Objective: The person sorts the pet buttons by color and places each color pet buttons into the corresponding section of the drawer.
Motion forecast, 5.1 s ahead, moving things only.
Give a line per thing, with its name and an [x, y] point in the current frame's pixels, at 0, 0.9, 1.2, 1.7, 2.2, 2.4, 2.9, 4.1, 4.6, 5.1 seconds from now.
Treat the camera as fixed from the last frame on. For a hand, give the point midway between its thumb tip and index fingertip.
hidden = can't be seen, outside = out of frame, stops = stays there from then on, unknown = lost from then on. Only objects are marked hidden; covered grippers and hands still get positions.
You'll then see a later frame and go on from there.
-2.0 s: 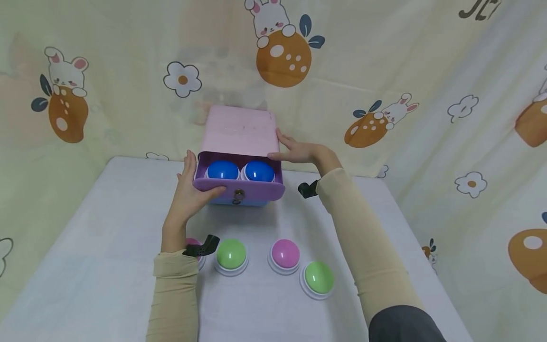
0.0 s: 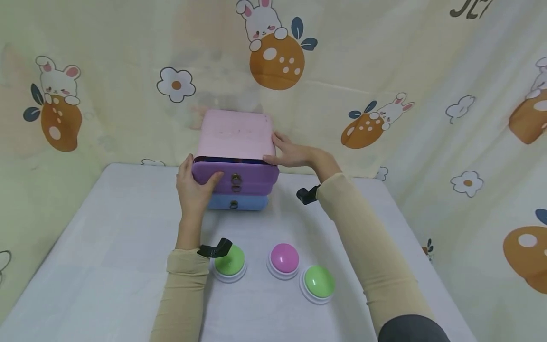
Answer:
left hand: [219, 163] [220, 164] [218, 164] [207, 177] [229, 187] [235, 190] [243, 191] stops

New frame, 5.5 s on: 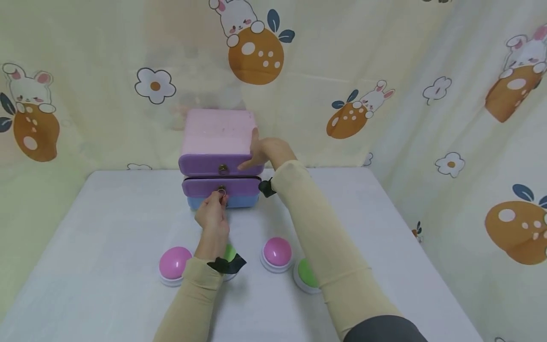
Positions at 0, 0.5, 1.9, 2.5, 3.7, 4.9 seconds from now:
purple drawer with brass pull: [221, 187] [222, 188] [221, 190] [221, 192] [222, 195] [223, 200]
left hand: [234, 191] [233, 191] [229, 193] [230, 196] [231, 203] [232, 211]

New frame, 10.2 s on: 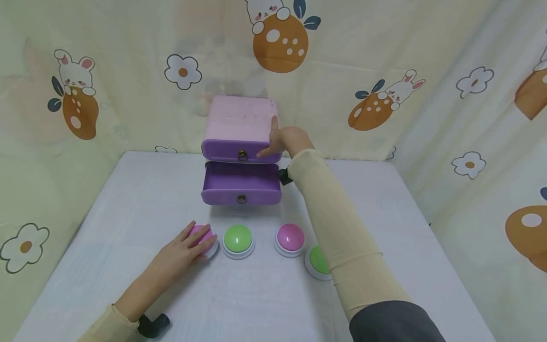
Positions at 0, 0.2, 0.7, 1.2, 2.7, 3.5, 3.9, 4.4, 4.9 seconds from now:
pink pet button: [203, 240] [205, 240] [213, 235] [225, 225] [239, 166] [224, 171] [224, 173] [225, 175] [225, 177]
left hand: [221, 244] [224, 244] [233, 241] [243, 232] [258, 176] [247, 177] stops

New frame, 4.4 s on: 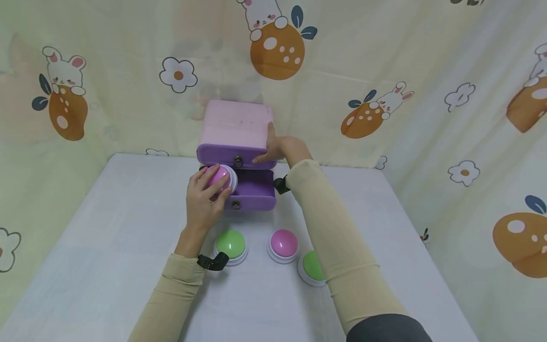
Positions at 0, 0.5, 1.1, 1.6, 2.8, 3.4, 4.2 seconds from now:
left hand: [240, 182] [240, 182] [240, 181] [241, 184] [241, 173] [242, 170] [298, 233]

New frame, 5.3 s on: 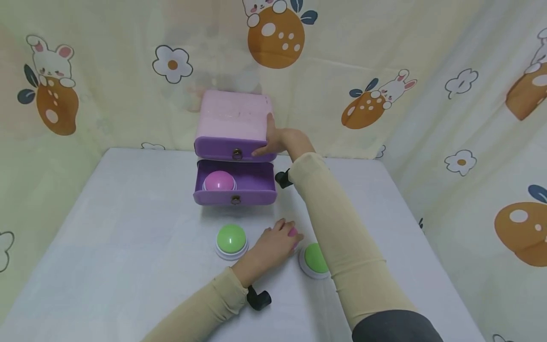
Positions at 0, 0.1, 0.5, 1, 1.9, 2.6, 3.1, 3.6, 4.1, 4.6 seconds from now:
pink pet button: [287, 237] [287, 237] [288, 237] [288, 237] [288, 237] [287, 232] [283, 223] [280, 213] [276, 209] [270, 199]
left hand: [307, 239] [307, 239] [307, 241] [306, 241] [306, 241] [305, 236] [301, 226] [299, 216] [297, 211] [289, 201]

